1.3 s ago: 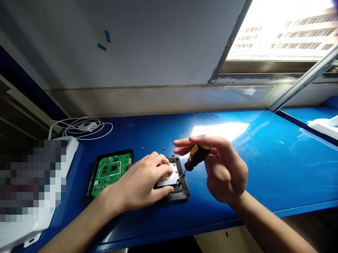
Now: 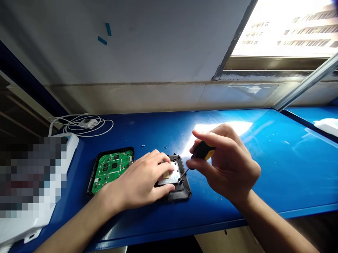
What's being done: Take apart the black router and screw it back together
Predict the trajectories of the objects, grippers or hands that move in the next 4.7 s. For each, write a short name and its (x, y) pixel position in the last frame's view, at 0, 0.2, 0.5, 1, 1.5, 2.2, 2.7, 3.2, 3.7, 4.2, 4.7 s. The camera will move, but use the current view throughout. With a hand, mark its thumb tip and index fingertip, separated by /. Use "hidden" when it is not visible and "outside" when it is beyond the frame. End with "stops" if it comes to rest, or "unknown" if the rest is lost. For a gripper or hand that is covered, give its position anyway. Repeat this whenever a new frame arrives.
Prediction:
black and yellow screwdriver: (196, 157) (193, 160) (194, 162) (190, 157) (194, 165) (194, 161) (193, 159) (189, 159) stops
left hand: (171, 186)/(173, 177) (171, 186)/(172, 177) (171, 187)/(172, 177) (171, 187)/(170, 179) (172, 186)/(172, 178) (172, 186)/(170, 178) (171, 187)/(171, 177) (171, 187)/(171, 178) (172, 186)/(171, 178) (171, 187)/(168, 181) (171, 185)/(165, 182)
right hand: (193, 158)/(198, 132) (201, 154)/(193, 132) (208, 161)/(191, 141) (194, 157)/(194, 132) (199, 165)/(192, 141) (187, 163)/(193, 138) (203, 153)/(193, 134) (195, 156)/(192, 138) (195, 159)/(194, 141) (195, 160)/(192, 147) (181, 164)/(186, 144)

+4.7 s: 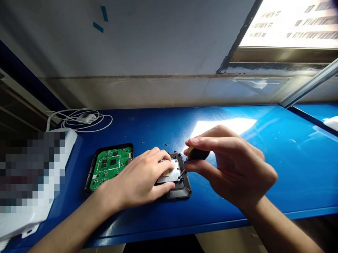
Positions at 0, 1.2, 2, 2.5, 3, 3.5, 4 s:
black and yellow screwdriver: (192, 157) (186, 138) (180, 141) (180, 141) (182, 140) (181, 141) (180, 144)
left hand: (171, 183)/(165, 180) (140, 158)/(152, 165) (141, 160)/(150, 171) (143, 163)/(154, 173) (145, 165)/(155, 175) stops
right hand: (184, 163)/(191, 142) (195, 127)/(200, 118) (185, 131)/(190, 122) (187, 130)/(191, 121) (189, 130)/(194, 121) (188, 132)/(192, 122) (187, 137)/(192, 125)

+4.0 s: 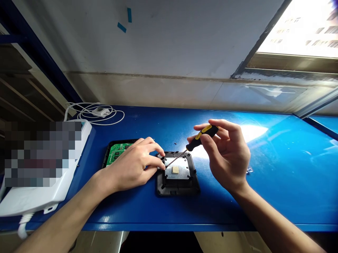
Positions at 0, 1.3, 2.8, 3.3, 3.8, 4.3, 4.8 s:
black and yellow screwdriver: (195, 143) (196, 143) (169, 146) (171, 150) (167, 147) (170, 147) (171, 147)
right hand: (202, 137)/(210, 125) (202, 136)/(209, 125) (173, 141)/(160, 123) (167, 142)/(158, 133) (171, 140)/(154, 116) (168, 144)/(159, 124) (162, 146)/(159, 129)

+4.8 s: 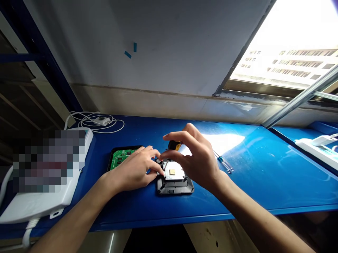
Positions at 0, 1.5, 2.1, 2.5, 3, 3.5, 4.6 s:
black and yellow screwdriver: (172, 148) (172, 149) (176, 147) (183, 142) (174, 139) (175, 147) (169, 147)
right hand: (165, 148)/(163, 135) (173, 147)/(164, 138) (176, 146)/(168, 139) (166, 146)/(165, 137) (166, 146)/(165, 138) (171, 152)/(168, 141) (164, 150)/(155, 147)

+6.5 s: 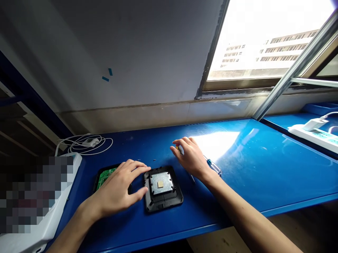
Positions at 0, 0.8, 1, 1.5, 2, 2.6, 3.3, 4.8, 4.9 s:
black router cover with metal plate: (162, 188) (170, 188) (176, 186) (181, 185) stops
green circuit board: (107, 177) (107, 177) (107, 177) (107, 177) (137, 192) (147, 187) (147, 185) stops
black router shell tray: (102, 176) (102, 176) (102, 176) (102, 176) (136, 195) (146, 189) (146, 187) stops
left hand: (145, 189)/(151, 171) (163, 212)/(161, 166) (172, 213)/(165, 165) (127, 206)/(124, 157) (125, 214)/(129, 166) (144, 219)/(143, 160) (143, 210)/(141, 160) stops
right hand: (171, 148)/(172, 145) (166, 153)/(167, 151) (169, 150)/(169, 149) (170, 150)/(170, 148) (169, 151)/(170, 150) (168, 152)/(168, 150) (168, 171)/(158, 156) (169, 202)/(161, 182) (170, 203)/(161, 182)

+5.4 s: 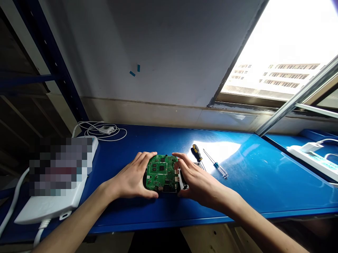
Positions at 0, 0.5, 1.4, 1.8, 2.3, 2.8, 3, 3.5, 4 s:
green circuit board: (162, 174) (162, 174) (166, 156) (173, 165) (188, 183) (183, 186) (180, 185) (195, 196) (179, 202)
black router shell tray: (161, 180) (160, 180) (161, 178) (162, 188) stops
left hand: (157, 197)/(159, 154) (156, 197)/(158, 156) (160, 195)/(151, 144) (161, 183)/(162, 136) (162, 197)/(176, 143) (157, 204)/(166, 140) (164, 205)/(183, 146) (178, 202)/(211, 155) (179, 232)/(178, 157)
right hand: (183, 193)/(173, 169) (182, 183)/(173, 168) (183, 165)/(179, 144) (194, 172)/(191, 151) (215, 190)/(212, 164) (193, 206)/(210, 151) (192, 199)/(203, 148) (188, 222)/(223, 162) (181, 217)/(199, 152)

